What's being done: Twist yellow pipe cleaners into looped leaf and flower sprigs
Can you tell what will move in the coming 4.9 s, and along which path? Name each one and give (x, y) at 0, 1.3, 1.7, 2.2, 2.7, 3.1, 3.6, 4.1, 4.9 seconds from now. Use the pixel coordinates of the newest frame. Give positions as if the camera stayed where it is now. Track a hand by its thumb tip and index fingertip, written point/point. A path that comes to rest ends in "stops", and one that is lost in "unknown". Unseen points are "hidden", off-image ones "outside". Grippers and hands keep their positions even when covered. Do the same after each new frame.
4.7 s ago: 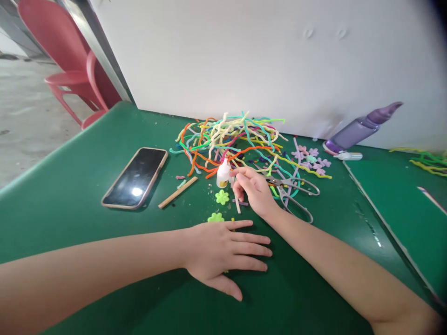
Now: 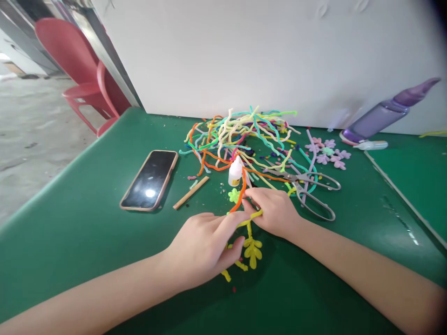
yellow pipe cleaner: (246, 221) (240, 210) (237, 205) (230, 226) (244, 258) (255, 210) (241, 221) (227, 252) (234, 226)
orange pipe cleaner: (242, 194) (252, 169) (248, 180) stops
left hand: (236, 235)/(247, 223) (218, 214)/(232, 215) (218, 208)/(228, 206) (217, 212)/(230, 217) (236, 249)/(227, 245) (234, 234)/(229, 233) (233, 228)/(236, 221) (237, 251)/(246, 226) (225, 217)/(233, 221)
right hand: (248, 201)/(246, 202) (260, 191)/(274, 155) (247, 211)/(242, 202) (255, 214)/(241, 218) (256, 252)/(250, 245) (251, 228)/(255, 229) (247, 244)/(263, 247) (242, 267)/(260, 260) (246, 260)/(265, 253)

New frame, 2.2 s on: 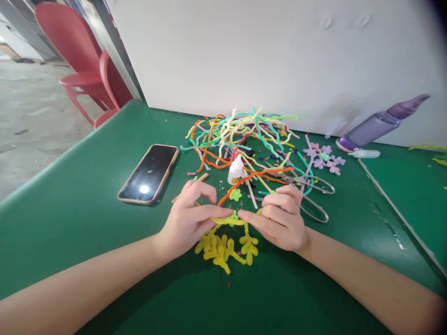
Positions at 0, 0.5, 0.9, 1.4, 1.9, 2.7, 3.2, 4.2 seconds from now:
yellow pipe cleaner: (229, 221) (241, 252) (254, 207) (239, 217) (224, 246) (233, 222) (223, 198) (232, 209)
left hand: (217, 207)/(230, 213) (233, 244)/(225, 239) (232, 230)/(227, 229) (231, 223)/(234, 217) (235, 245)/(244, 222) (224, 212)/(232, 217) (217, 209)/(216, 225) (225, 217)/(229, 225)
right hand: (254, 211)/(240, 213) (253, 246)/(247, 240) (249, 224)/(253, 226) (244, 240)/(259, 243) (238, 262)/(255, 256) (243, 255)/(261, 249) (242, 230)/(229, 213) (239, 236)/(227, 203)

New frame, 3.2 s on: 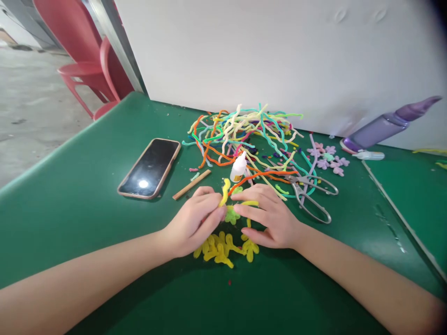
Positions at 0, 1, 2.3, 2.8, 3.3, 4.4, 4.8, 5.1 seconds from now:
yellow pipe cleaner: (226, 195) (235, 207) (232, 203) stops
left hand: (220, 206)/(219, 223) (228, 215)/(232, 223) (221, 205)/(219, 218) (218, 208)/(222, 213) (223, 206)/(224, 209) (225, 205)/(225, 208) (222, 201)/(222, 203) (223, 201)/(223, 202)
right hand: (245, 229)/(233, 211) (242, 234)/(231, 201) (248, 219)/(242, 192) (258, 205)/(247, 188) (250, 203)/(247, 200) (246, 202)/(255, 213) (255, 196)/(253, 196) (246, 211)/(251, 212)

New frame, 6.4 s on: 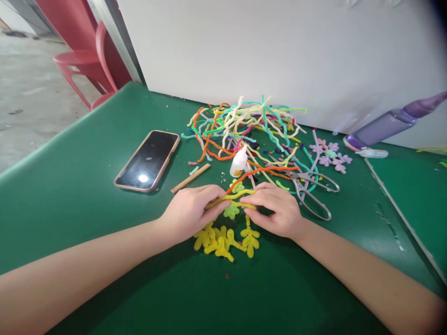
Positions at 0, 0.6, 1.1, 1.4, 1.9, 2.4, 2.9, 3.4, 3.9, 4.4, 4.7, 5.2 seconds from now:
yellow pipe cleaner: (229, 198) (227, 195) (234, 207) (234, 204) (212, 213) (238, 202) (235, 208) (233, 198) (234, 204) (236, 206) (237, 206) (239, 203)
left hand: (226, 202)/(222, 203) (226, 198)/(220, 204) (231, 210)/(221, 211) (225, 201)/(217, 208) (205, 173)/(207, 183) (225, 204)/(229, 203) (223, 209)/(225, 207) (223, 201)/(225, 201) (226, 203)/(229, 203) (233, 219)/(237, 204) (229, 212)/(237, 206) (226, 206)/(232, 200)
right hand: (245, 208)/(240, 205) (250, 203)/(247, 209) (250, 201)/(248, 202) (250, 206)/(247, 194) (236, 229)/(232, 217) (245, 207)/(249, 208) (250, 205)/(250, 204) (251, 197)/(249, 196) (249, 204)/(249, 205) (249, 209)/(247, 211) (249, 208)/(248, 203) (250, 206)/(248, 201)

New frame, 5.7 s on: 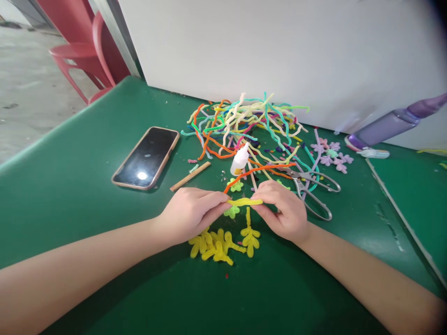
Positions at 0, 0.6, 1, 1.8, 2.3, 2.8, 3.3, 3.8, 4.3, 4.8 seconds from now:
yellow pipe cleaner: (237, 202) (240, 205) (241, 211) (239, 199) (239, 191) (242, 193) (240, 193) (241, 184) stops
left hand: (228, 205)/(227, 203) (227, 210)/(217, 216) (229, 214)/(218, 221) (226, 201)/(221, 208) (222, 194)/(218, 203) (228, 199)/(225, 199) (224, 193)/(223, 195) (222, 187)/(220, 186) (223, 189)/(222, 185) (221, 189)/(221, 189)
right hand: (254, 205)/(252, 204) (247, 211)/(250, 197) (252, 213)/(239, 198) (260, 191)/(253, 199) (265, 183)/(254, 186) (267, 180)/(257, 187) (267, 179)/(259, 189) (271, 176)/(262, 181) (272, 175)/(263, 179) (274, 173)/(265, 178)

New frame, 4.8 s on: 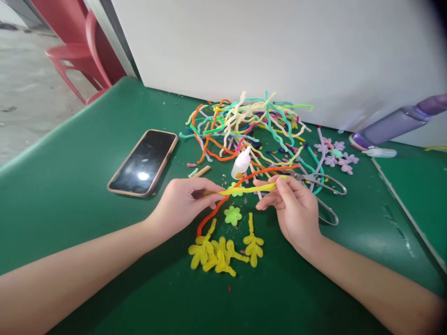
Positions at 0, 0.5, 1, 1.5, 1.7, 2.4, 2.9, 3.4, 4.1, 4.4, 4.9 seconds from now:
yellow pipe cleaner: (244, 190) (252, 215) (249, 195) (251, 203) (255, 215) (250, 194) (250, 203) (237, 240) (265, 229) (273, 214) (248, 206)
left hand: (222, 196)/(222, 195) (238, 244)/(232, 250) (232, 216)/(228, 219) (234, 229)/(222, 238) (240, 259)/(227, 267) (233, 215)/(212, 234) (220, 220)/(199, 237) (202, 241)/(174, 252) (216, 223)/(178, 246) (220, 211)/(184, 246) (208, 191)/(194, 214)
right hand: (278, 179)/(268, 183) (270, 181)/(263, 188) (282, 169)/(274, 176) (277, 171)/(269, 176) (271, 177)/(263, 183) (280, 171)/(271, 177) (281, 185)/(272, 193) (273, 245)/(269, 247) (317, 234)/(342, 267) (323, 211)/(341, 241) (291, 216)/(307, 245)

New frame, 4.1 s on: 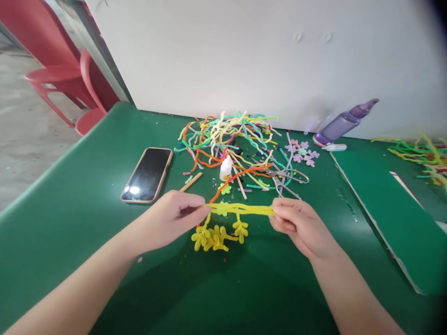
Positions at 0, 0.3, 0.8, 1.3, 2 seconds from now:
yellow pipe cleaner: (239, 208) (242, 198) (230, 198) (230, 195) (238, 208)
left hand: (208, 209)/(185, 226) (209, 200)/(189, 222) (201, 191)/(193, 209) (204, 194)/(196, 214) (214, 210)/(200, 223)
right hand: (271, 207)/(285, 224) (272, 193)/(284, 209) (258, 200)/(270, 218) (260, 190)/(264, 208) (258, 191)/(251, 194)

